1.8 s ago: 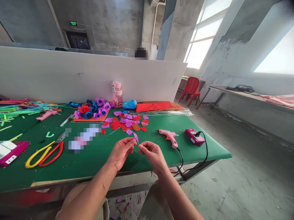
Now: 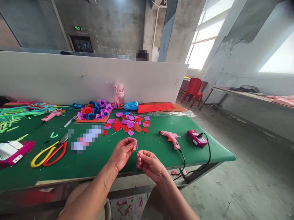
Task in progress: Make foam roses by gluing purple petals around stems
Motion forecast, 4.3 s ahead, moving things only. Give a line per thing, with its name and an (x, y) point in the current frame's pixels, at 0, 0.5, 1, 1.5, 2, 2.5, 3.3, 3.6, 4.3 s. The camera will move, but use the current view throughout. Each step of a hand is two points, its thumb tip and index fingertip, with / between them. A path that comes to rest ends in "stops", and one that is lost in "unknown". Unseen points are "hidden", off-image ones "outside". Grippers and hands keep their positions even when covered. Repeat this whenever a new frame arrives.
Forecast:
left hand: (137, 142)/(136, 143) (139, 143)/(140, 145) (137, 141)/(138, 146) (141, 145)/(142, 146) (141, 149)/(144, 150) (142, 148)/(141, 151) (144, 152)/(142, 154) stops
right hand: (140, 153)/(140, 157) (141, 152)/(140, 154) (140, 152)/(139, 156) (141, 152)/(139, 155) (141, 157)/(140, 158) (144, 146)/(140, 145) (143, 145)/(142, 144) (141, 145)/(138, 147) (143, 142)/(141, 148)

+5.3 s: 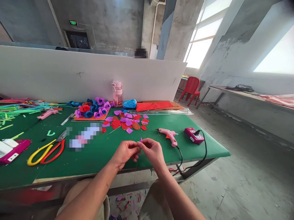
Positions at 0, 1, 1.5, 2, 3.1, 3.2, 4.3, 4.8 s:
thin stem with purple foam bud: (140, 147) (139, 145) (142, 143) (142, 145) (143, 141) (145, 138) (115, 129) (116, 128)
left hand: (144, 147)/(143, 150) (143, 145)/(141, 148) (136, 141)/(137, 145) (132, 143)/(129, 149) (113, 131)/(110, 127) (131, 132)/(132, 138) (117, 124)/(116, 126) (119, 124)/(118, 127)
right hand: (138, 143)/(139, 145) (138, 142)/(138, 144) (142, 140)/(141, 142) (140, 145)/(140, 146) (142, 141)/(142, 144) (143, 138)/(142, 141) (131, 131)/(131, 131) (133, 130)/(132, 132)

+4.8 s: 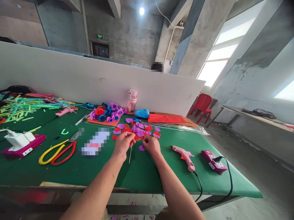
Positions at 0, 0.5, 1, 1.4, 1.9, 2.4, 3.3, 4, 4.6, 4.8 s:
purple foam petal: (142, 148) (142, 148) (143, 139) (143, 140) (141, 140) (141, 140) (142, 140) (142, 141) (146, 148) (146, 148)
left hand: (136, 134)/(134, 137) (136, 134)/(134, 138) (142, 137)/(139, 140) (142, 137)/(140, 139) (141, 137)/(139, 139) (142, 137)/(139, 139) (144, 137)/(140, 140) (144, 138)/(140, 141) (141, 140)/(139, 141) (140, 139)/(138, 141)
right hand: (145, 142)/(144, 143) (145, 146)/(144, 146) (145, 136)/(146, 138) (144, 136)/(146, 139) (143, 138)/(142, 137) (143, 137)/(143, 135) (142, 138)/(144, 136) (143, 138)/(144, 136) (146, 136)/(142, 134) (142, 140)/(140, 137)

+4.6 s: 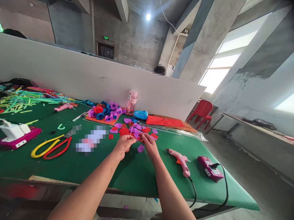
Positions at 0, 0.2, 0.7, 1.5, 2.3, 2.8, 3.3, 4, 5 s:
thin stem with purple foam bud: (130, 133) (131, 133) (135, 136) (144, 150) hidden hidden hidden hidden hidden
purple foam petal: (136, 140) (136, 140) (138, 148) (142, 162) (136, 164) stops
pink hot glue gun: (180, 160) (180, 160) (180, 160) (183, 158) (156, 164) (149, 164) stops
left hand: (137, 140)/(135, 141) (136, 140)/(133, 141) (144, 147)/(139, 147) (141, 160)/(142, 160) (135, 161)/(136, 163) stops
right hand: (142, 136)/(139, 135) (138, 140)/(136, 137) (150, 146)/(151, 145) (183, 162)/(185, 166) (160, 174)/(161, 173) (153, 174)/(154, 174) stops

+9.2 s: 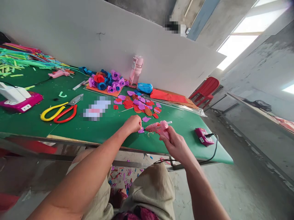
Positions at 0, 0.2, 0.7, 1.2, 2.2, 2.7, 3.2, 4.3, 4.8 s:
purple foam petal: (141, 130) (141, 130) (140, 131) (141, 130) (141, 130) (141, 131) (141, 130) (150, 120) (156, 128)
pink hot glue gun: (158, 128) (155, 129) (154, 128) (155, 128) (158, 129) (157, 129) (156, 129) (174, 123) (173, 126)
left hand: (139, 128)/(140, 130) (138, 128)/(140, 130) (138, 128)/(140, 130) (138, 128)/(140, 130) (139, 128)/(140, 130) (140, 129)/(140, 130) (139, 128)/(140, 130) (151, 118)/(149, 120) (157, 125)/(157, 128)
right hand: (162, 135)/(162, 136) (159, 136)/(159, 137) (159, 136)/(158, 136) (159, 136)/(159, 136) (163, 136)/(162, 136) (162, 137)/(162, 137) (161, 136)/(160, 137) (176, 125)/(178, 131) (162, 127)/(156, 130)

